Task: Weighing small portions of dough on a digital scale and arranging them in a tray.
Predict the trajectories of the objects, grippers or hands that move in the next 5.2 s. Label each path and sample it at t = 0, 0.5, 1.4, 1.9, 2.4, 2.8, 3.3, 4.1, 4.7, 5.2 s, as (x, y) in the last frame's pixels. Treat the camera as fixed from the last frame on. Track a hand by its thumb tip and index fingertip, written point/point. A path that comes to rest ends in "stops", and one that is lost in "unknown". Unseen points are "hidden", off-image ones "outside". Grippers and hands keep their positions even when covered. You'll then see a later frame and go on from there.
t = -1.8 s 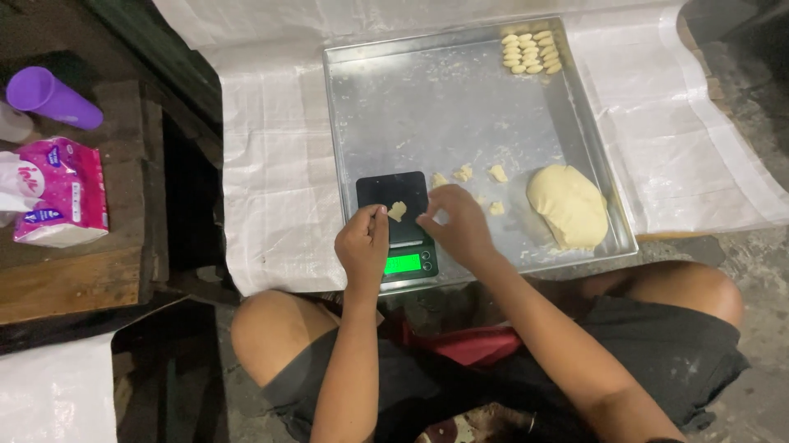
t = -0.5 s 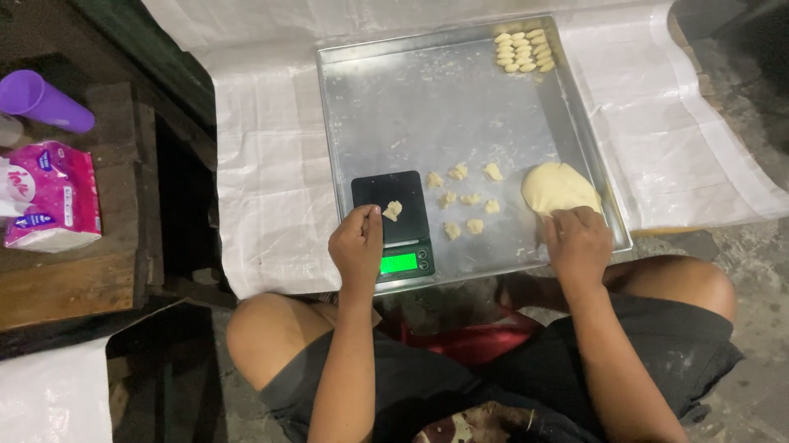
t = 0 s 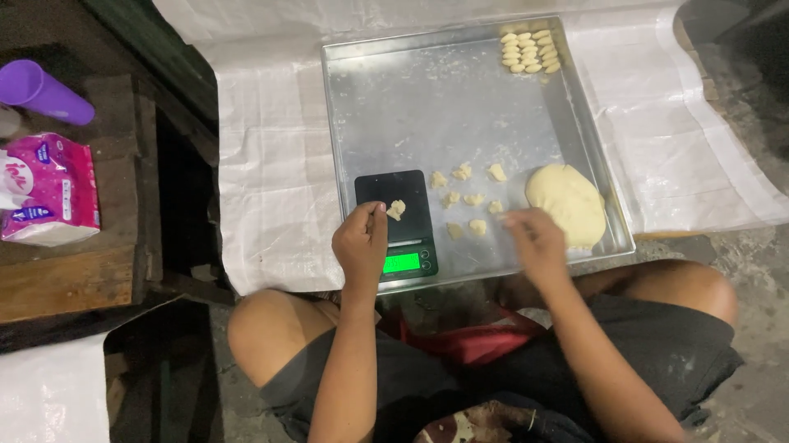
small dough piece: (396, 209) (397, 207) (396, 210) (392, 228) (509, 194) (488, 182) (478, 185) stops
small dough piece: hidden hidden hidden hidden hidden hidden hidden (563, 226) (536, 225) (406, 219)
left hand: (382, 206)/(383, 207) (373, 205)/(376, 206) (370, 204)/(375, 205) (364, 203)/(368, 206) (372, 202)/(377, 205) (370, 205)/(376, 207) (392, 209)/(393, 213) (493, 273)/(481, 286) (493, 276)/(489, 270) (349, 209)/(354, 206)
right hand: (506, 219)/(504, 219) (392, 216)/(402, 196) (450, 226)/(458, 227) (389, 235)/(389, 223) (511, 199)/(518, 184) (490, 183)/(490, 174) (544, 223)/(546, 210) (561, 226)/(560, 219) (532, 226)/(534, 215) (414, 207)/(410, 197)

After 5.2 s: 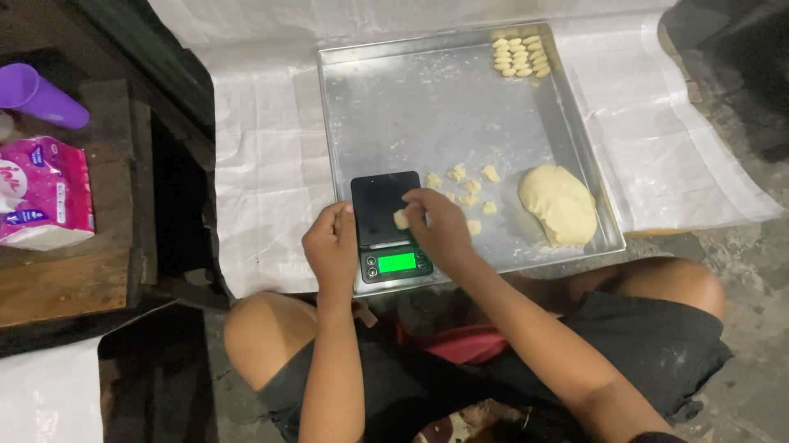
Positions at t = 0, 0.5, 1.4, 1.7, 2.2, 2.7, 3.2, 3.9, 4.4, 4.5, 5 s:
small dough piece: (402, 219) (383, 233) stops
left hand: (346, 210)/(350, 207) (351, 210)/(354, 208) (369, 218)/(358, 214) (369, 220)/(360, 216) (383, 220)/(370, 232) (368, 215)/(359, 208) (413, 249)/(421, 230) (364, 219)/(369, 207) (363, 215)/(361, 207) (364, 216)/(362, 207) (368, 219)/(366, 211)
right hand: (409, 208)/(405, 198) (505, 229)/(507, 227) (550, 223)/(557, 219) stops

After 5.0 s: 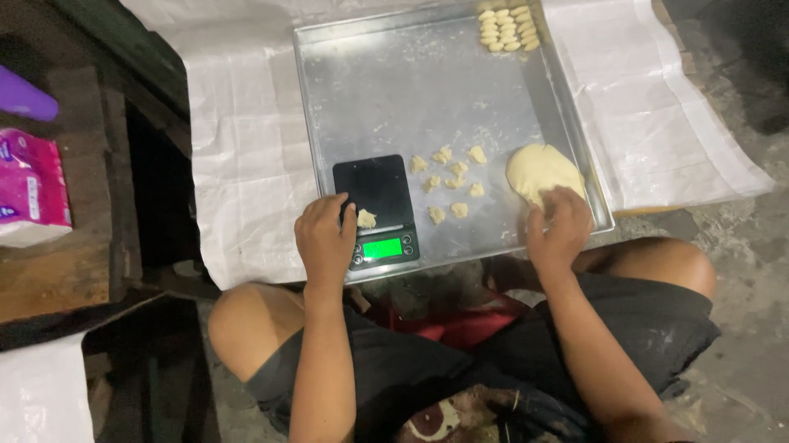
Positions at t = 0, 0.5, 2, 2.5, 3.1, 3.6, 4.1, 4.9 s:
small dough piece: (366, 219) (366, 219) (439, 248) stops
oblong dough piece: hidden hidden hidden hidden (539, 212) (482, 190) (391, 195) (475, 245)
left hand: (351, 204)/(350, 197) (355, 215)/(347, 205) (436, 252)/(442, 247) (437, 249)/(417, 256) (450, 270)/(432, 263) (442, 264)/(425, 254) (350, 193)/(349, 207) (352, 195)/(355, 202)
right hand: (534, 202)/(545, 195) (535, 202)/(546, 197) (536, 202)/(547, 197) (526, 211)/(538, 191) (545, 218)/(545, 214) (480, 200)/(489, 177) (398, 198)/(399, 170) (561, 214)/(567, 194)

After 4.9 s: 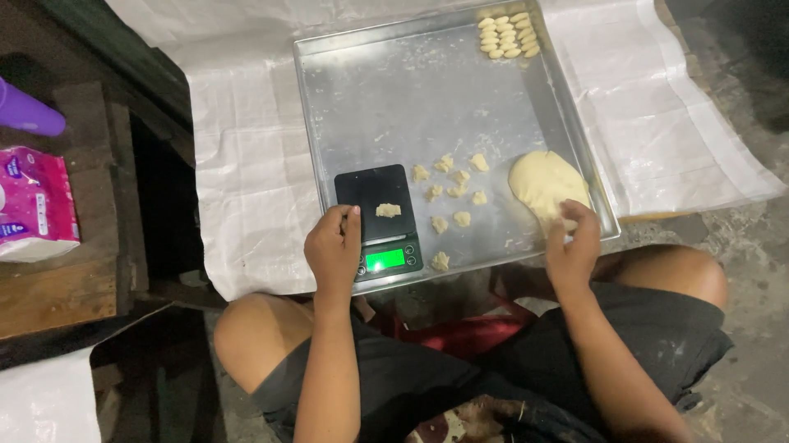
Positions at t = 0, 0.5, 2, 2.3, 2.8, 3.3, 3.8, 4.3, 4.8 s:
small dough piece: hidden hidden hidden (549, 222) (514, 203) (391, 211) (387, 204) stops
left hand: (352, 208)/(355, 215) (376, 209)/(365, 192) (469, 279)/(455, 271) (473, 276)/(458, 270) (457, 276)/(454, 272) (349, 210)/(353, 227) (348, 208)/(353, 219) (353, 209)/(357, 216) (382, 214)/(367, 188)
right hand: (563, 223)/(569, 203) (542, 219)/(552, 203) (539, 240)/(560, 224) (554, 231)/(558, 226) (513, 216)/(520, 191) (398, 203)/(397, 183) (540, 207)/(542, 204) (565, 210)/(575, 207) (555, 211)/(566, 205)

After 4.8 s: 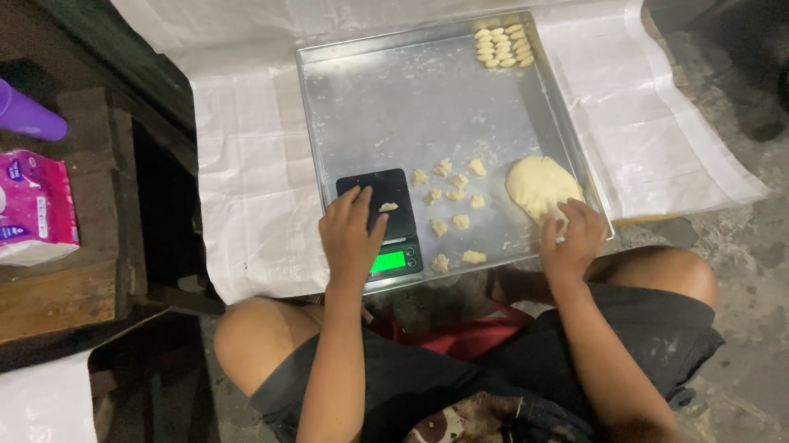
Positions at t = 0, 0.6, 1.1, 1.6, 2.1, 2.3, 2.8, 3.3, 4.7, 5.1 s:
small dough piece: (388, 207) (439, 237) (452, 262) (386, 207) (484, 222) stops
left hand: (383, 217)/(370, 191) (442, 246)/(437, 236) (457, 265)/(457, 264) (385, 212)/(385, 204) (362, 209)/(361, 203) (360, 208)/(360, 202) (361, 207)/(362, 203) (366, 207)/(364, 199) (440, 247)/(442, 242) (488, 291)/(475, 289)
right hand: (551, 213)/(561, 207) (470, 256)/(473, 237) (460, 264)/(458, 258) (539, 213)/(539, 208) (554, 210)/(557, 206) (558, 205)/(558, 202) (554, 207)/(557, 207) (552, 207)/(556, 204) (549, 233)/(553, 220) (549, 231)/(554, 225)

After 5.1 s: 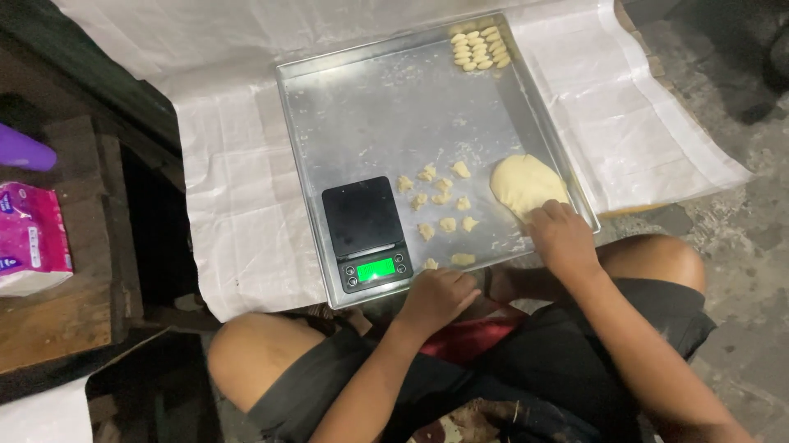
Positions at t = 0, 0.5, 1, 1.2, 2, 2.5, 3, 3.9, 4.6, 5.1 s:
small dough piece: hidden (521, 221) (511, 220) (448, 205) (364, 224) stops
small dough piece: hidden hidden hidden hidden hidden hidden hidden hidden (539, 221) (378, 217)
left hand: (475, 291)/(462, 291) (473, 270)/(464, 279) (475, 275)/(466, 277) (473, 290)/(467, 280) (476, 276)/(464, 280) (435, 257)/(437, 251) (374, 233)/(355, 217) (468, 246)/(467, 234) (461, 276)/(447, 279) (488, 305)/(468, 302)
right hand: (534, 227)/(538, 221) (529, 225)/(532, 224) (506, 221)/(506, 209) (452, 207)/(452, 187) (476, 195)/(465, 193) (525, 228)/(547, 229) (529, 229)/(546, 227) (530, 231)/(549, 225) (534, 218)/(539, 209) (385, 223)/(385, 185)

